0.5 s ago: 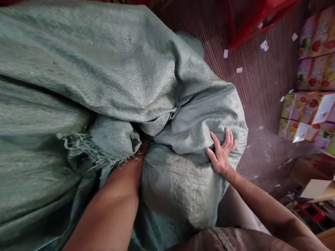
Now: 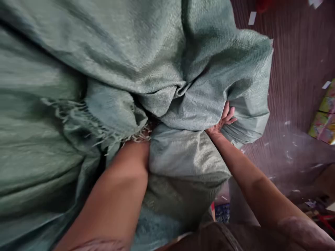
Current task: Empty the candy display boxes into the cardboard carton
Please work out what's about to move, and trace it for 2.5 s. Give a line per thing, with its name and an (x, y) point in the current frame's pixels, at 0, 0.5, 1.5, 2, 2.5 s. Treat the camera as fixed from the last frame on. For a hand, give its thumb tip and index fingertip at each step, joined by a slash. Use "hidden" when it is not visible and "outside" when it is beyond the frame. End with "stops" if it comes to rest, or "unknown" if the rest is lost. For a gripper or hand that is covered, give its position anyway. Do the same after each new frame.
green woven sack: (136, 112) (105, 189) (137, 111) (121, 145) (102, 210)
right hand: (206, 115)/(213, 107) (260, 159)/(260, 134) (167, 165)/(169, 157) (163, 181)/(165, 175) (98, 205)/(119, 179)

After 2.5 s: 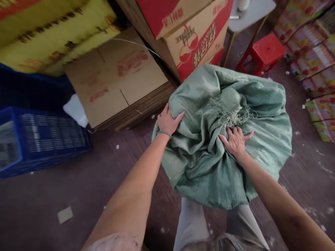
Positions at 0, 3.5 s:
green woven sack: (225, 136) (239, 166)
left hand: (181, 113)/(169, 102) (128, 124)/(128, 121)
right hand: (222, 135)/(225, 129) outside

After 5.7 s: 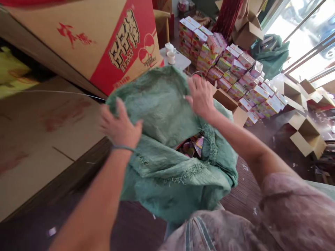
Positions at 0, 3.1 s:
green woven sack: (173, 146) (165, 154)
left hand: (146, 122)/(121, 105) (96, 122)/(46, 121)
right hand: (187, 98)/(189, 80) (237, 116)/(239, 114)

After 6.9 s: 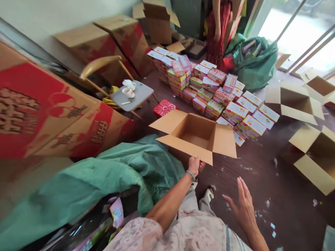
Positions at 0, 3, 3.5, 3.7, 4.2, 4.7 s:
green woven sack: (99, 199) (99, 199) (99, 199) (99, 199) (74, 232) (83, 238)
open empty cardboard carton: (195, 136) hidden (210, 155) stops

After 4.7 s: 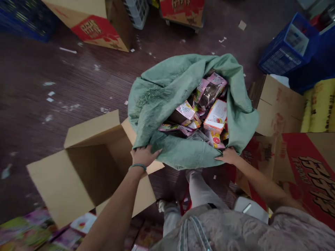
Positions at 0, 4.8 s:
left hand: (159, 150)/(150, 150) outside

